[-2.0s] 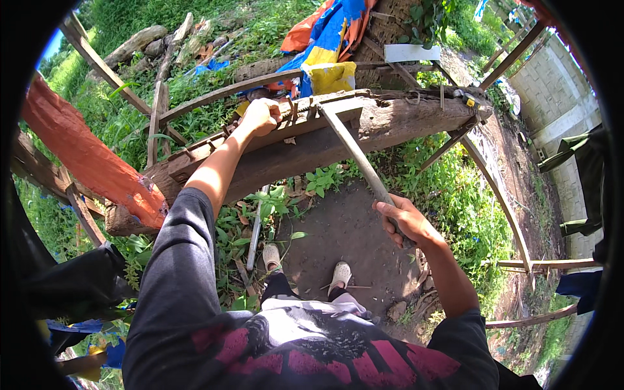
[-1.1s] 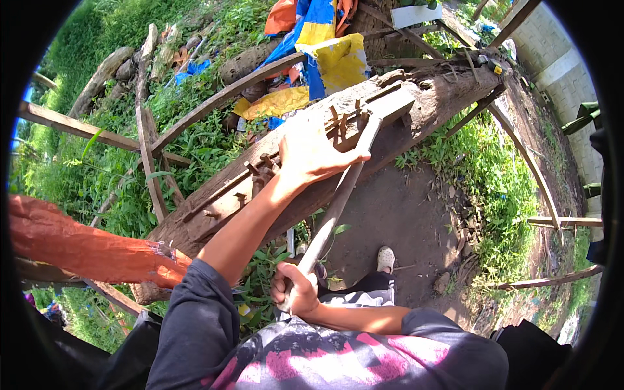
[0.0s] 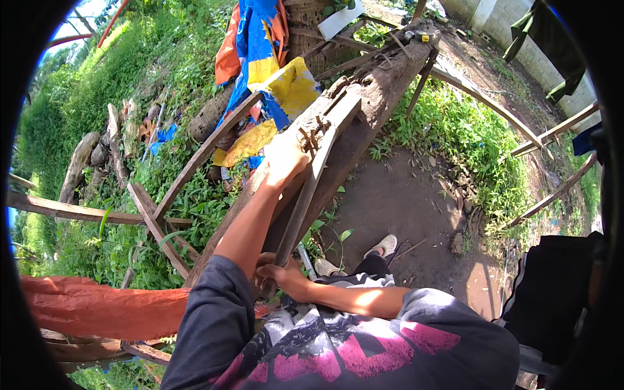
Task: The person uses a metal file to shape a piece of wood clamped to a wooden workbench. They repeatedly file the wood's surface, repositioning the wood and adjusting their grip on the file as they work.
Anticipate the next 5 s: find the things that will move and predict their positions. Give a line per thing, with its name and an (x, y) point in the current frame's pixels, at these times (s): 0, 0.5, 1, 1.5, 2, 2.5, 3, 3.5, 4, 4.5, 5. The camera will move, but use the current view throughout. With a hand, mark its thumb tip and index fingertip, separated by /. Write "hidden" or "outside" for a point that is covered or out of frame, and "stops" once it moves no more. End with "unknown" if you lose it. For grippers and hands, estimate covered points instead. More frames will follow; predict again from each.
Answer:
long grey metal pipe: (303, 203) (343, 126) (319, 95) (284, 86) (303, 80) (366, 97) (376, 90) (361, 94) (363, 94) (398, 103) (402, 148)
short steel rebar piece: (308, 141) (303, 126) (319, 134) (300, 138) (317, 134) (298, 152) (299, 156) (296, 155) (291, 160) (306, 127) (302, 138)
left hand: (303, 149)/(298, 149) (307, 140)/(309, 140) (327, 134)/(326, 133) (306, 133)/(303, 133) (324, 127)/(327, 127) (295, 177)/(262, 173) (286, 188)/(258, 189) (286, 186)/(258, 185) (284, 179)/(261, 186) (281, 138)/(267, 142) (294, 146)/(273, 151)
right hand: (262, 274)/(252, 270) (347, 194)/(351, 188) (363, 129)/(371, 121) (342, 109)/(340, 101) (344, 109)/(345, 107) (393, 105)/(393, 104) (389, 85)/(389, 79) (376, 88)/(373, 79) (375, 96)/(375, 84) (407, 115)/(410, 110) (430, 180)/(440, 180)

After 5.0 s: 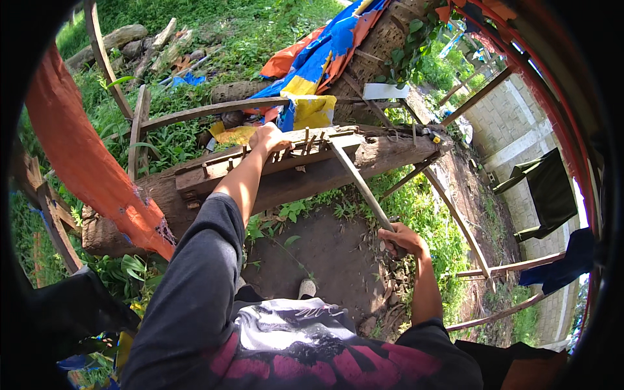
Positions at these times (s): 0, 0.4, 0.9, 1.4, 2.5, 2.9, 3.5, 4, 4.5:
long grey metal pipe: (369, 195) (358, 202) (350, 208) (279, 193) (322, 181) (380, 189) (426, 229) (419, 241) (406, 208)
short steel rebar piece: (300, 143) (292, 142) (299, 144) (304, 146) (301, 141) (369, 118) (386, 133) hidden hidden
left hand: (291, 144)/(273, 138) (277, 145)/(263, 145) (283, 149)/(268, 152) (293, 150)/(279, 152) (294, 139)/(289, 137) (357, 123)/(350, 123) (384, 135)/(378, 133) (398, 133)/(388, 128) (399, 134)/(392, 132)
right hand: (378, 231)/(385, 237) (367, 236)/(371, 247) (350, 243)/(352, 256) (225, 205)/(221, 215) (290, 232)/(288, 234) (368, 219)/(370, 228) (419, 249)/(419, 259) (418, 262)/(420, 271) (415, 235)/(418, 242)

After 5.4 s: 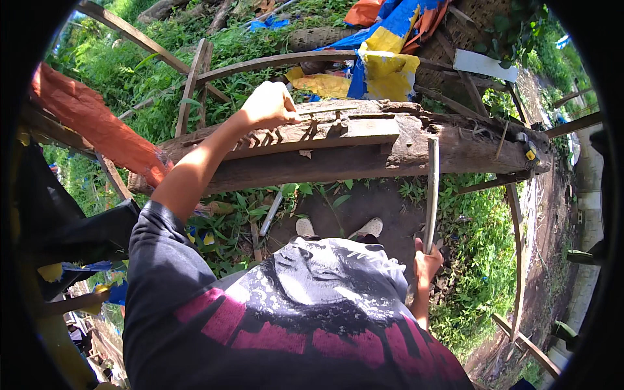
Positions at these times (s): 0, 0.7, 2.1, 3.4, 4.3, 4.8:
long grey metal pipe: (433, 203) (411, 215) (435, 124) (432, 125) (366, 221) (328, 224)
short steel rebar piece: (320, 111) (335, 117) (342, 123) (322, 127) (315, 132) (321, 128)
left hand: (301, 121)/(296, 111) (314, 128)/(317, 118) (298, 129)/(305, 123) (311, 118)/(315, 114) (321, 119)/(326, 118) (321, 117)/(321, 116)
right hand: (417, 243)/(419, 250) (384, 251)/(385, 262) (444, 131)/(455, 126) (450, 139)/(456, 134) (359, 261)/(362, 262) (308, 258)/(309, 270)

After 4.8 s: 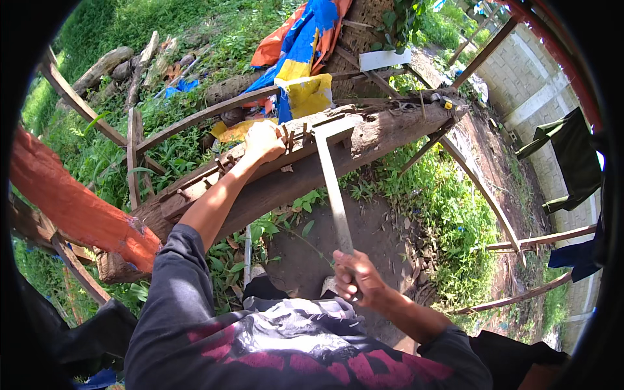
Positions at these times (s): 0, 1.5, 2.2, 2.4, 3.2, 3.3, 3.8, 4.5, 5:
long grey metal pipe: (338, 213) (264, 208) (431, 164) (426, 171) (418, 140) (412, 135) (380, 137) (371, 124) (358, 122)
short steel rebar piece: (298, 136) (305, 131) (304, 133) (301, 133) (295, 138) (295, 140) (284, 145) (283, 148) (278, 149)
left hand: (281, 140)/(280, 140) (276, 141)/(280, 138) (309, 138)/(310, 136) (307, 134)/(305, 133) (274, 134)/(259, 135) (271, 148)/(250, 135) (256, 167)/(238, 159) stops
right hand: (337, 251)/(342, 263) (211, 244)/(211, 254) (401, 199)/(401, 205) (404, 194)/(405, 200) (401, 182)/(400, 179) (404, 169)/(404, 168) (391, 147)/(394, 146) (378, 126)/(384, 122) (369, 124)/(373, 118)

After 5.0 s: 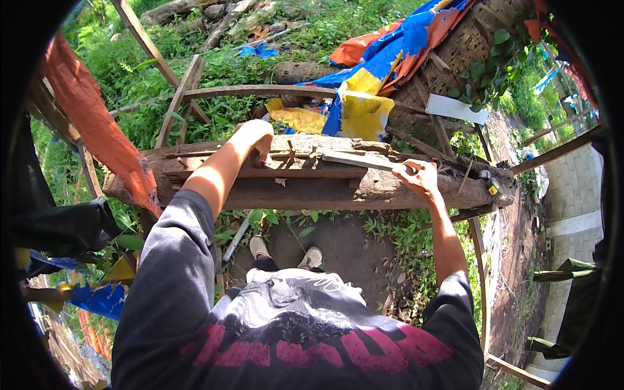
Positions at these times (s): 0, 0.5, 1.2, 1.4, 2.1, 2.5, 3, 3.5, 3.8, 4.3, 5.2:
long grey metal pipe: (385, 165) (386, 168) (385, 187) (391, 219) (362, 230) (357, 238) (262, 228) (255, 203) (250, 199) (353, 255) (394, 317)
short steel rebar piece: (296, 154) (295, 153) (297, 130) (313, 150) (292, 151) (298, 154) (305, 157) (305, 165) (304, 153) (296, 149) (456, 164)
left hand: (262, 163)/(256, 149) (271, 160)/(259, 149) (276, 131)/(270, 124) (296, 146)/(284, 140) (272, 155)/(264, 152) (276, 155)/(273, 152) (288, 160)/(282, 156) (281, 171)/(278, 170) (286, 159)/(279, 155) (281, 156)/(285, 153) (447, 166)/(445, 162)
right hand: (394, 173)/(404, 168) (390, 178)/(404, 170) (393, 209)/(398, 202) (392, 244)/(401, 239) (382, 277)/(366, 269) (361, 288)/(356, 283) (224, 241)/(221, 246) (199, 192)/(197, 198) (184, 205)/(185, 212) (261, 253)/(261, 256) (360, 315)/(357, 320)

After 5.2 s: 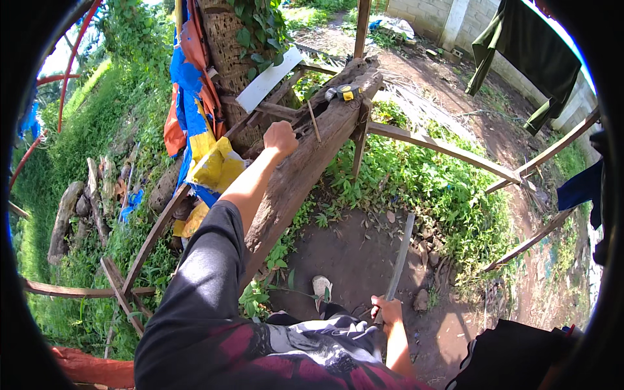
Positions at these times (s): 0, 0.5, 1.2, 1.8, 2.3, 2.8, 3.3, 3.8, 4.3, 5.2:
long grey metal pipe: (398, 268) (406, 283) (331, 234) (242, 257) (280, 258) (277, 229) (280, 203) (270, 197) (261, 191) (250, 202)
short steel rebar piece: (314, 121) (315, 121) (206, 233) (175, 279) (176, 280) (186, 273) (197, 258) (197, 261) stops
left hand: (291, 136)/(287, 135) (313, 136)/(302, 133) (200, 253)/(199, 254) (176, 286)/(176, 287) (178, 288)/(178, 284) (179, 292)/(180, 289) (190, 278)/(190, 275) (193, 282)/(191, 277) (193, 285)/(192, 276) (195, 280)/(193, 274)
right hand: (372, 299)/(375, 304) (382, 307)/(384, 314) (335, 263)/(350, 269) (258, 293)/(275, 299) (297, 293)/(316, 300) (308, 241)/(303, 237) (288, 208)/(295, 194) (275, 199)/(282, 184) (269, 191)/(272, 174) (260, 204)/(262, 185)

